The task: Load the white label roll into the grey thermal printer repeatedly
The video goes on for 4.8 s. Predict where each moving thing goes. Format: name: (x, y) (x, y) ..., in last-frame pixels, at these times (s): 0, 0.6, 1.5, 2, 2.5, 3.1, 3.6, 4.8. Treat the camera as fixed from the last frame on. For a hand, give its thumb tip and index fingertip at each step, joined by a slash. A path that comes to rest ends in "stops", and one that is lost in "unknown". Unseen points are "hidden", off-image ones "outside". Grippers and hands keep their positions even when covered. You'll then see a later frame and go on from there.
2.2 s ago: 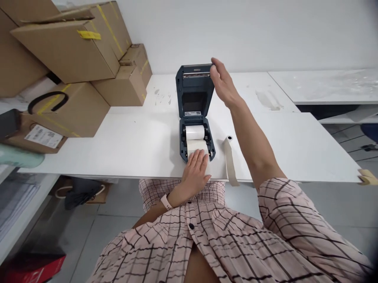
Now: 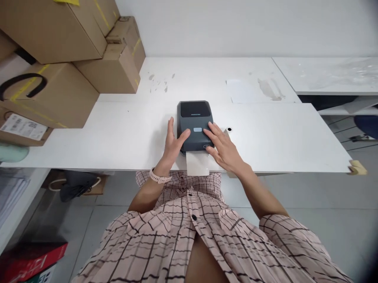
grey thermal printer: (195, 126) (195, 127) (194, 127) (195, 128) (194, 128) (194, 128) (194, 129) (194, 107)
left hand: (186, 131)/(172, 117) (189, 141)/(176, 128) (182, 152)/(179, 153) (193, 142)/(176, 127) unknown
right hand: (206, 149)/(202, 129) (206, 149)/(204, 134) (204, 134)/(203, 130) (200, 133)/(209, 113) (218, 131)/(213, 120) (223, 137)/(214, 125) (224, 136)/(214, 126) (191, 129)/(183, 113)

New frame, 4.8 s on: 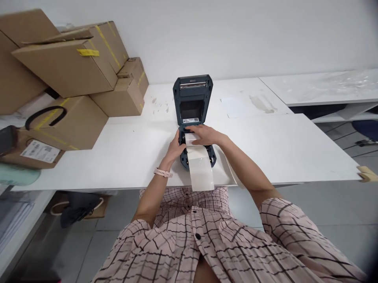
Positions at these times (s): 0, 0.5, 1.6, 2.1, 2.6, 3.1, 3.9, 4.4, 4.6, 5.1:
large white label roll: (193, 139) (208, 136) (216, 130) stops
small white paper roll: (228, 144) (228, 144) (226, 143) (224, 135) (193, 144) stops
right hand: (192, 145)/(184, 130) (209, 145)/(195, 122) (229, 149)/(224, 138) (222, 145)/(215, 137) (196, 146)/(189, 142) (197, 172)/(191, 163) (196, 170)/(187, 163) (194, 173)/(185, 162) (196, 186)/(186, 172) (215, 66)/(200, 68)

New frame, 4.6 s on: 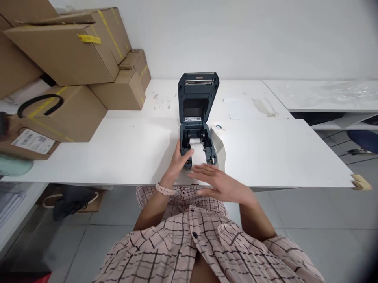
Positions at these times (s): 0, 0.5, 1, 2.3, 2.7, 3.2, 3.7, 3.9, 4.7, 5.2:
grey thermal printer: (196, 122) (196, 123) (198, 142) (199, 142) (198, 140) (198, 140) (200, 130) (197, 124) stops
right hand: (196, 186)/(187, 170) (224, 63)/(208, 64) (208, 155)/(203, 150) (208, 154)/(215, 140) (196, 163)/(195, 150) (200, 160)/(201, 146) (225, 121)/(228, 99) (215, 98)/(221, 76) (196, 137)/(191, 134) (193, 144)/(186, 142)

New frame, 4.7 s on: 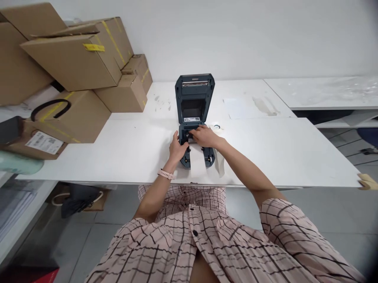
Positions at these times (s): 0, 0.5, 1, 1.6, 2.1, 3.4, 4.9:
large white label roll: (217, 128) (217, 128) (217, 128) (217, 128) (216, 128) (190, 138) (192, 138)
small white paper roll: (194, 141) (195, 144) (274, 175) (229, 139) stops
left hand: (186, 142)/(177, 130) (182, 143)/(176, 127) (182, 142)/(177, 129) (183, 141)/(177, 129) (183, 141)/(178, 129) (182, 142)/(180, 131) (207, 169)/(207, 154)
right hand: (194, 138)/(190, 135) (191, 144)/(185, 142) (264, 176)/(259, 170) (228, 145)/(229, 134) (214, 135)/(212, 122) (189, 160)/(186, 147) (207, 167)/(199, 161)

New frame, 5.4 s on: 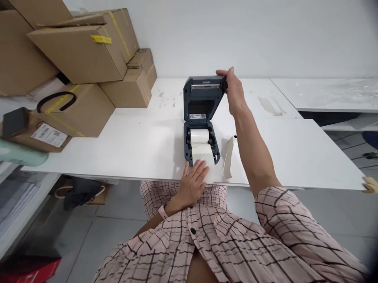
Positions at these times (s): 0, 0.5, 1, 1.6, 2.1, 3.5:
grey thermal printer: (201, 122) (202, 137) (202, 139) (201, 138) (203, 140) (204, 133)
large white label roll: (200, 136) hidden hidden hidden hidden (220, 125)
left hand: (206, 182)/(210, 168) (192, 155)/(180, 142) (196, 150)/(187, 140) (200, 171)/(197, 177) (201, 179)/(195, 187) (180, 137)/(183, 125)
right hand: (230, 70)/(213, 72) (218, 151)/(216, 141) (215, 151)/(219, 140) (216, 151)/(219, 139) (209, 154)/(206, 141) (234, 133)/(226, 119)

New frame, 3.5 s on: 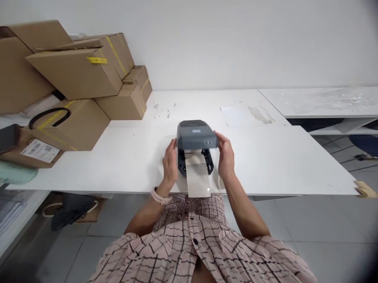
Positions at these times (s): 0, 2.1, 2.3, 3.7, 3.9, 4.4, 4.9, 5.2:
grey thermal printer: (196, 145) (193, 131) (193, 131) (192, 131) (192, 131) (192, 131) (194, 133) (194, 148)
small white paper roll: (227, 147) (227, 147) (227, 147) (192, 150) (192, 150) (192, 150) (192, 150) hidden
left hand: (172, 149)/(175, 138) (183, 151)/(179, 134) (183, 151)/(178, 135) (186, 148)/(178, 136) (186, 148)/(178, 136) (193, 166)/(180, 152) (192, 173)/(179, 158) (174, 159)/(170, 151)
right hand: (223, 144)/(216, 131) (217, 138)/(217, 123) (229, 149)/(228, 136) (192, 176)/(188, 167) (193, 176)/(187, 167) (206, 166)/(199, 158) (217, 100)/(206, 91) (206, 154)/(199, 143)

